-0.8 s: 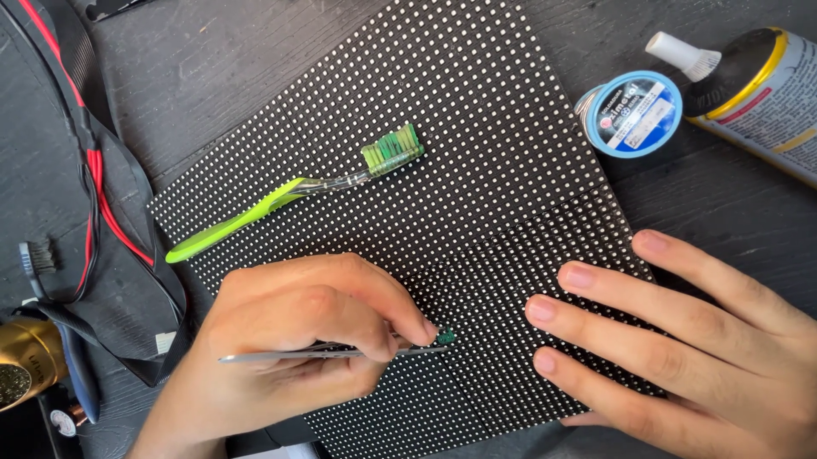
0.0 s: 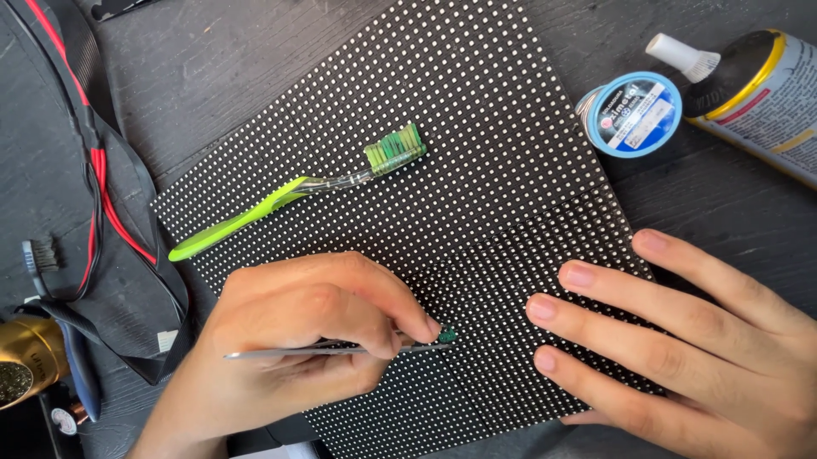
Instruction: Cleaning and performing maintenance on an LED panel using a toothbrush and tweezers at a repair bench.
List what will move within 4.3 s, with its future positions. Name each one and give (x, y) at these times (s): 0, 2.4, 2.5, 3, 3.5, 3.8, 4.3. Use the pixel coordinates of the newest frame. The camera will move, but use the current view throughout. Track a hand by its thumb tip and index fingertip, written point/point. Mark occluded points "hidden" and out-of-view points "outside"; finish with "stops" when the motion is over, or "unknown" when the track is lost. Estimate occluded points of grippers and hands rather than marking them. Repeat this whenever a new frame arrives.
curved metal tweezers: (337, 349) (292, 395) (186, 451) (322, 406) (356, 390) (367, 391) (376, 384)
left hand: (400, 345)/(383, 360) (271, 420)/(302, 403) (268, 418)/(282, 389) (296, 454)/(313, 433) (359, 410)/(347, 381) (371, 399)/(357, 387) (377, 391)/(365, 384)

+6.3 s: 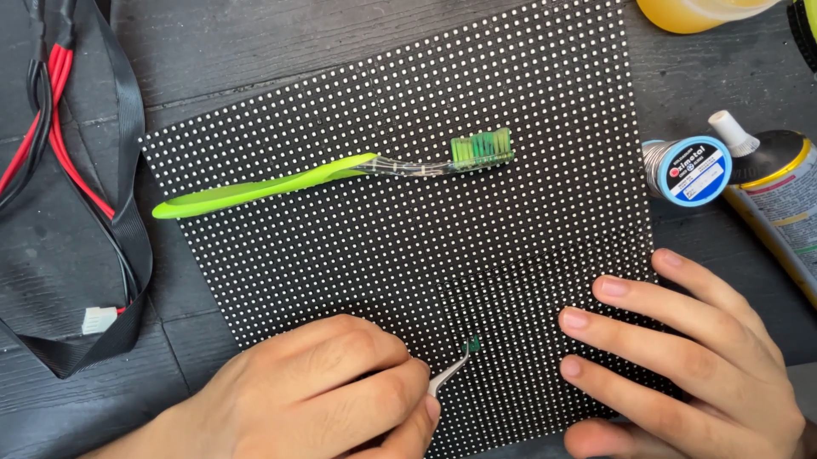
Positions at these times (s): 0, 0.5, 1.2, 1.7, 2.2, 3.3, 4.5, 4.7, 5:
curved metal tweezers: (437, 382) (434, 384) (434, 383) (434, 384) (433, 384) (315, 412) (302, 434) stops
left hand: (440, 386)/(421, 391) (438, 388)/(417, 396) (436, 388)/(415, 397) (438, 389)/(416, 398) (436, 390)/(414, 399) (348, 412)/(352, 393) (332, 387)/(313, 398) stops
right hand: (571, 448)/(568, 367) (571, 450)/(565, 367) (572, 451)/(566, 366) (572, 450)/(566, 366) (573, 450)/(567, 366) (536, 458)/(534, 373) (517, 450)/(521, 367) stops

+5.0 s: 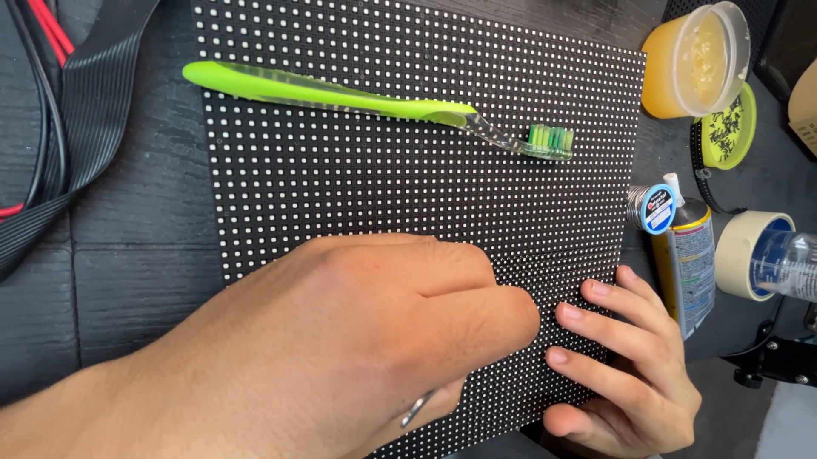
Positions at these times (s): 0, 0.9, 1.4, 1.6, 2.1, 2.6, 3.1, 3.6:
curved metal tweezers: (419, 404) (419, 408) (421, 419) (418, 417) (420, 421) (415, 433) stops
left hand: (440, 351)/(449, 355) (444, 353)/(444, 360) (446, 363)/(453, 369) (438, 354)/(449, 363) (440, 366)/(449, 374) (451, 362)/(456, 373) (438, 367)/(448, 382) (439, 370)/(446, 382)

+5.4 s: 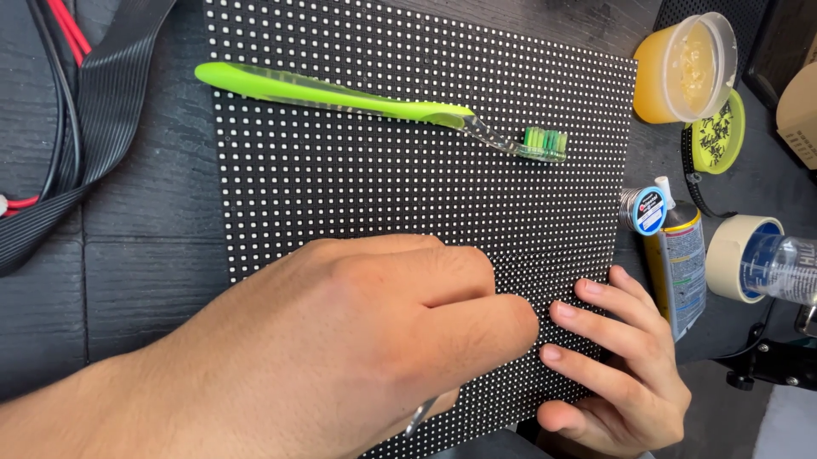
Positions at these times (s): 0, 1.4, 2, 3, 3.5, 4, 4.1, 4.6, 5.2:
curved metal tweezers: (423, 411) (417, 426) (410, 436) stops
left hand: (445, 350)/(452, 368) (451, 344)/(450, 367) (450, 370)/(454, 373) (450, 369)/(457, 373) (443, 363)/(453, 372) (452, 357)/(451, 369) stops

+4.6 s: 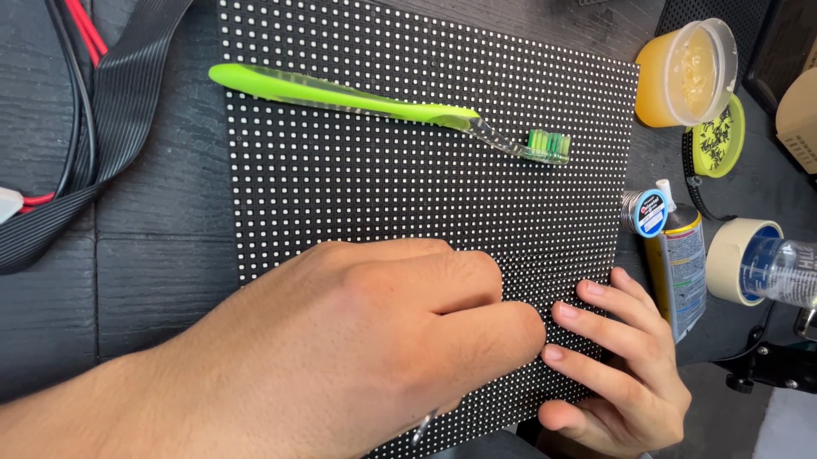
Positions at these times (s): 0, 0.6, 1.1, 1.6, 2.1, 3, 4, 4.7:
curved metal tweezers: (424, 425) (423, 427) (425, 429) (470, 417) (607, 352) (578, 342) stops
left hand: (459, 349)/(457, 363) (459, 350)/(456, 365) (459, 361)/(463, 368) (537, 357)/(552, 375) (627, 370)/(615, 382) (601, 359)/(584, 367) stops
right hand: (552, 425)/(553, 353) (552, 425)/(554, 353) (554, 425)/(555, 352) (589, 427)/(587, 353) (599, 425)/(603, 358) (610, 411)/(609, 346) stops

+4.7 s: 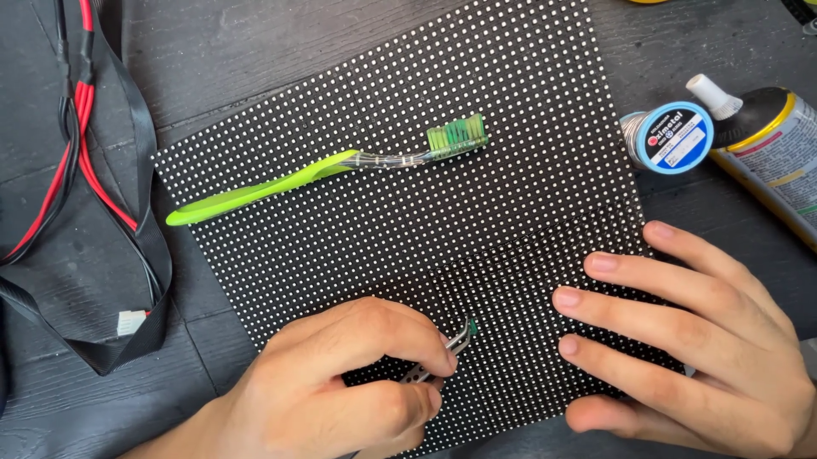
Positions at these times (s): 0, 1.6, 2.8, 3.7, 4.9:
curved metal tweezers: (417, 372) (414, 376) (355, 378) (348, 383) (337, 388)
left hand: (443, 382)/(418, 399) (442, 395)/(426, 388) (396, 367)/(367, 389) (391, 367)/(362, 392) (384, 371)/(346, 403)
right hand: (569, 424)/(562, 346) (568, 425)/(559, 347) (550, 420)/(545, 340) stops

